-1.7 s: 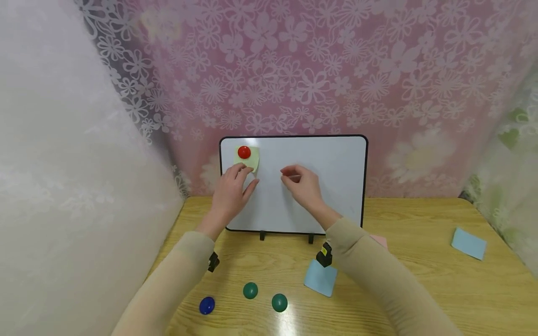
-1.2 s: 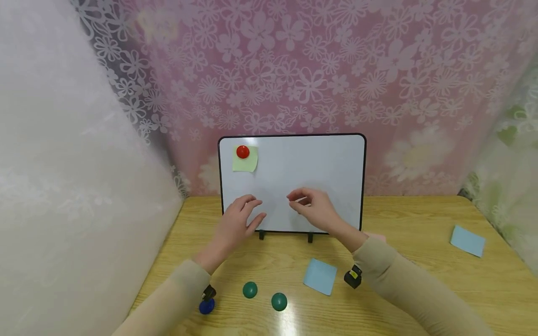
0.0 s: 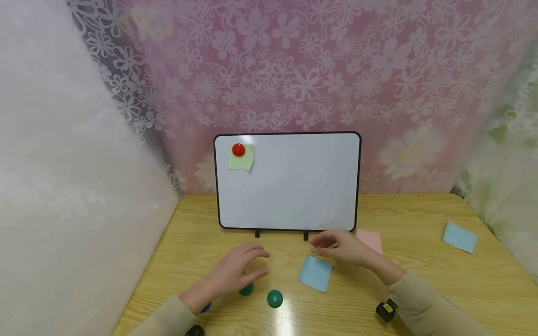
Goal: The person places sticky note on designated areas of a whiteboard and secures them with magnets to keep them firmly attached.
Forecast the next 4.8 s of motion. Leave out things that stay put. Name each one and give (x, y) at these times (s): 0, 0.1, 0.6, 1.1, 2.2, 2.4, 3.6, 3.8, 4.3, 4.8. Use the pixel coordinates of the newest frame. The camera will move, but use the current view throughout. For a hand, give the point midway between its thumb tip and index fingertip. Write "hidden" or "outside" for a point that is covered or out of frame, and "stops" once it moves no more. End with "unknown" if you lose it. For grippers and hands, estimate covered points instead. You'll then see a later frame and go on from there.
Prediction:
left hand: (274, 264) (275, 266) (284, 285) (287, 296) (286, 304) stops
right hand: (319, 247) (320, 248) (320, 252) (317, 254) (313, 256) stops

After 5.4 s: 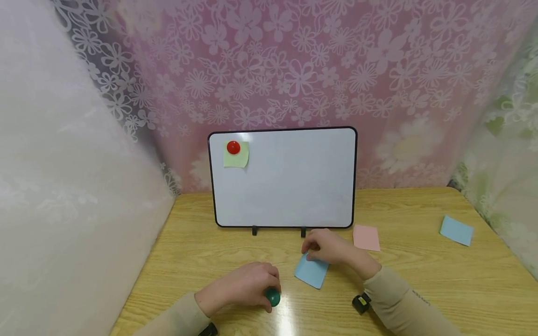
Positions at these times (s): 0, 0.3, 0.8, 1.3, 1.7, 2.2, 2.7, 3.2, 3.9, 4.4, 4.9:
blue sticky note: (312, 271) (312, 271) (312, 271) (313, 272) (312, 272) (308, 273) (305, 269) (307, 266) (308, 259) (309, 250) (307, 242)
round green magnet: (272, 297) (272, 298) (272, 297) (271, 297) (271, 297) (271, 297) (271, 295) (271, 291) (271, 285) (269, 268) (268, 262)
left hand: (281, 302) (281, 303) (281, 303) (281, 303) (281, 302) (280, 301) (280, 299) (280, 293) (280, 288) (278, 270) (278, 265)
right hand: (310, 255) (310, 255) (310, 255) (311, 255) (311, 254) (311, 254) (314, 252) (316, 248) (319, 243) (320, 235) (319, 227)

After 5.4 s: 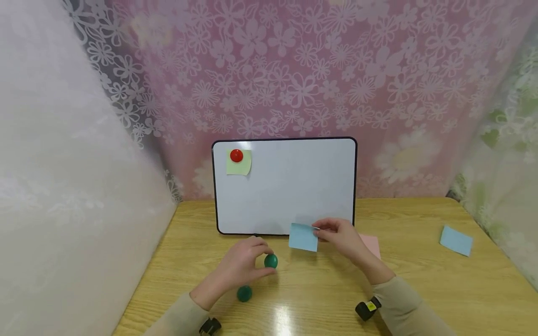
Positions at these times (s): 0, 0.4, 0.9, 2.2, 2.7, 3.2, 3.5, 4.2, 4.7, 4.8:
blue sticky note: (303, 237) (300, 228) (293, 214) (286, 188) (285, 179) (284, 176) (287, 175) (281, 171) stops
round green magnet: (271, 261) (272, 257) (272, 249) (274, 208) (275, 202) (276, 196) (275, 189) (272, 171) (273, 162) (272, 161)
left hand: (280, 265) (282, 260) (282, 250) (283, 210) (284, 204) (284, 197) (283, 191) (280, 171) (281, 162) (280, 161)
right hand: (319, 229) (316, 217) (308, 203) (302, 178) (301, 170) (300, 166) (302, 166) (297, 161) stops

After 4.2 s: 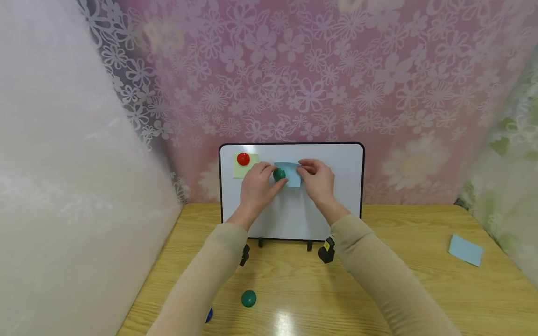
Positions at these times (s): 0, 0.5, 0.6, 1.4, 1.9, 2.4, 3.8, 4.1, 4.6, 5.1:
round green magnet: (279, 175) (280, 166) (279, 165) (279, 161) stops
left hand: (287, 175) (287, 166) (287, 165) (287, 160) (288, 159) (287, 158) (288, 158) (290, 165) (290, 172) (293, 185)
right hand: (304, 165) (305, 162) (304, 162) (300, 160) (299, 159) (301, 159) (307, 160) (309, 163) (317, 168) (318, 177)

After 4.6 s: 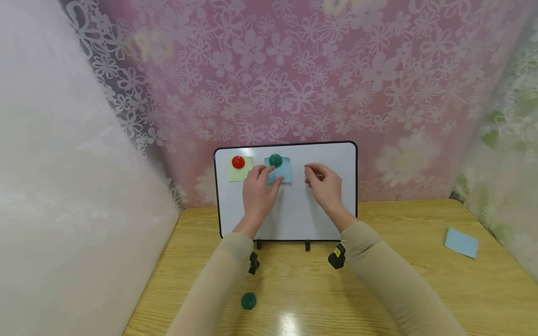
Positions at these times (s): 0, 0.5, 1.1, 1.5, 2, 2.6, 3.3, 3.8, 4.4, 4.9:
left hand: (284, 173) (287, 186) (294, 217) (295, 240) (284, 255) (273, 270) (268, 290) (263, 298) (260, 302) (260, 304)
right hand: (310, 168) (312, 176) (316, 199) (325, 218) (342, 225) (359, 229) (374, 239) (371, 239) (366, 238) (363, 238)

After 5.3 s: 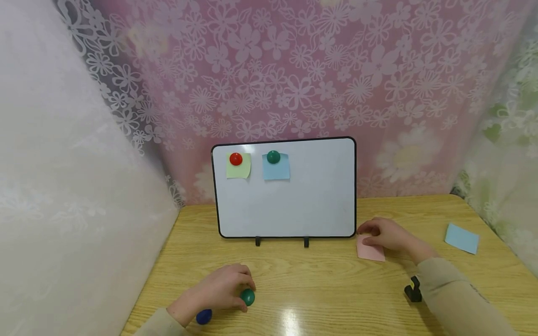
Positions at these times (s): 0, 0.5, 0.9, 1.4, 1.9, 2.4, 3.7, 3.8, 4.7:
round green magnet: (247, 297) (248, 296) (247, 296) (247, 297) (246, 297) (246, 297) (248, 290) (248, 288) (253, 280)
pink sticky note: (371, 247) (372, 251) (372, 251) (372, 254) (373, 256) (367, 257) (364, 258) (364, 257) (359, 258)
left hand: (258, 301) (258, 301) (257, 300) (257, 301) (257, 301) (256, 301) (257, 292) (258, 290) (263, 282)

